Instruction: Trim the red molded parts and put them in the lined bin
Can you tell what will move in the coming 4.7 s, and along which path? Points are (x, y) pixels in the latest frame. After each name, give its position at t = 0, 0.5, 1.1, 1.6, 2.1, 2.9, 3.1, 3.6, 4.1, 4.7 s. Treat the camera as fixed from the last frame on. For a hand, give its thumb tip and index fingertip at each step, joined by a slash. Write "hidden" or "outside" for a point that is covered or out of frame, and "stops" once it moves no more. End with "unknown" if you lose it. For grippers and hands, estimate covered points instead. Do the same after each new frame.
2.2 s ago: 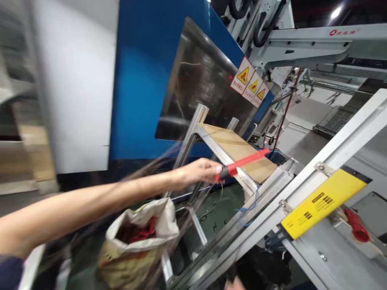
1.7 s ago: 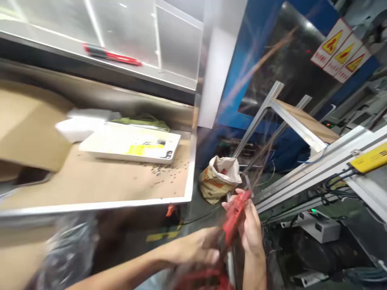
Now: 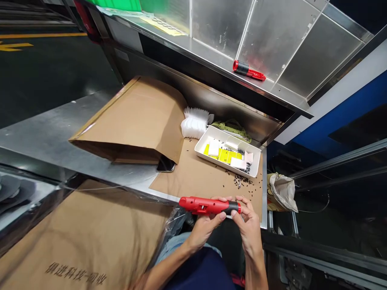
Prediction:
red molded part with black grip: (210, 206) (209, 203) (201, 175) (204, 182) (223, 194) (229, 217) (230, 219) (231, 220) (232, 222) (234, 225)
small metal clippers: (238, 182) (238, 182) (238, 182) (237, 181) (263, 188) (240, 257) (239, 261) (238, 260) (246, 261) (240, 264)
left hand: (226, 212)/(229, 204) (226, 204)/(225, 198) (209, 177)/(211, 174) (203, 175)/(213, 182) (222, 187)/(230, 189) (231, 213)/(239, 194) (232, 217)/(238, 197) (233, 218)/(240, 198) (235, 218)/(242, 199) (238, 222)/(243, 203)
right hand: (231, 210)/(228, 207) (228, 199)/(226, 195) (243, 177)/(242, 176) (236, 178)/(238, 181) (261, 189)/(267, 183) (233, 264)/(243, 266) (235, 268)/(245, 270) (230, 267)/(239, 266) (237, 274)/(252, 271) (236, 270)/(245, 273)

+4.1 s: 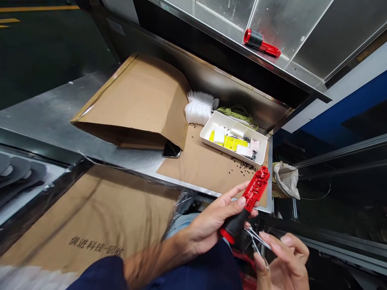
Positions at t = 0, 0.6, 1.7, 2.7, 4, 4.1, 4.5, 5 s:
red molded part with black grip: (246, 205) (247, 208) (248, 207) (248, 208) (250, 209) stops
small metal clippers: (258, 241) (253, 244) (271, 244) (281, 256) (261, 244) (258, 243) (257, 242) (273, 248)
left hand: (250, 201)/(253, 183) (253, 205)/(255, 187) (253, 202)/(256, 188) (252, 200)/(259, 190) (254, 202)/(261, 190) (253, 201)/(260, 189) (257, 202)/(263, 189) (254, 199)/(262, 191)
right hand: (251, 253)/(267, 251) (250, 249)/(260, 253) (265, 254)/(280, 261) (271, 254)/(282, 272) (255, 252)/(268, 255) (252, 251)/(265, 254) (251, 250)/(263, 254) (264, 255)/(279, 264)

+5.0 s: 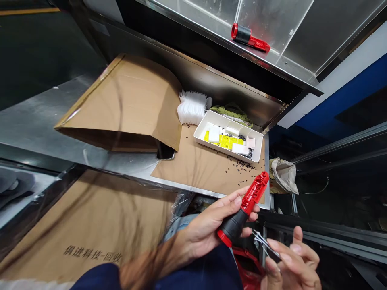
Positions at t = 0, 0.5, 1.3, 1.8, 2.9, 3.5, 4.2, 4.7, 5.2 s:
red molded part with black grip: (244, 209) (244, 207) (228, 191) (184, 194) hidden (217, 188) (221, 189) (220, 187) (220, 182)
small metal clippers: (265, 245) (251, 238) (257, 183) (232, 170) stops
white sponge block: (240, 149) (240, 149) (240, 149) (236, 146) (229, 155) (231, 166) (238, 164) (229, 173) (226, 178)
left hand: (245, 197)/(254, 188) (247, 198)/(254, 186) (222, 184)/(234, 182) (178, 185)/(185, 186) unknown
right hand: (258, 253)/(272, 261) (248, 245)/(256, 250) (257, 187)/(261, 182) (243, 156)/(239, 152) (232, 171)/(228, 155) (234, 181)/(231, 163) (233, 185)/(228, 170) (231, 183)/(225, 170) (238, 179)/(233, 166)

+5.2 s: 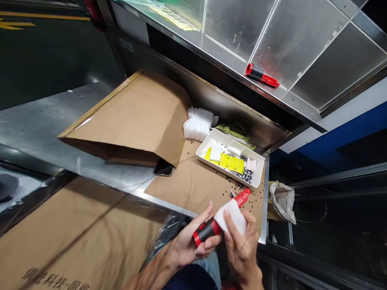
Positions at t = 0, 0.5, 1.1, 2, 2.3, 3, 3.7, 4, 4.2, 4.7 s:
red molded part with black grip: (221, 217) (220, 215) (220, 220) (217, 217) (216, 215) (211, 214) (205, 213) (191, 211) (189, 202) (191, 198)
white sponge block: (230, 218) (248, 199) (246, 200) (240, 203) (242, 206) (245, 204) (247, 199) (225, 198) (216, 197) (204, 188)
left hand: (216, 201)/(223, 230) (219, 201)/(212, 233) (232, 228)/(227, 204) (221, 237)/(223, 219) (219, 233)/(220, 214) unknown
right hand: (241, 215)/(237, 199) (244, 213)/(240, 197) (245, 206)/(243, 190) (236, 216)/(231, 202) (236, 218)/(231, 204) (243, 208)/(241, 193) (246, 205)/(246, 190) (227, 206)/(225, 194) (220, 205)/(217, 196) (210, 201)/(202, 194)

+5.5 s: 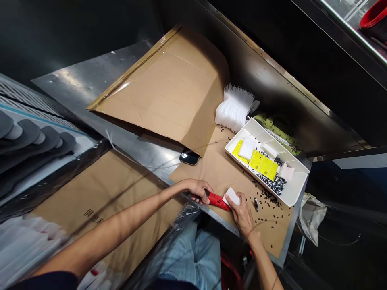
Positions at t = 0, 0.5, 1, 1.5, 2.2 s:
white sponge block: (232, 198) (225, 193) (234, 200) (239, 199) (230, 206)
right hand: (230, 202)/(221, 193) (229, 202)/(220, 195) (234, 207)/(229, 197) stops

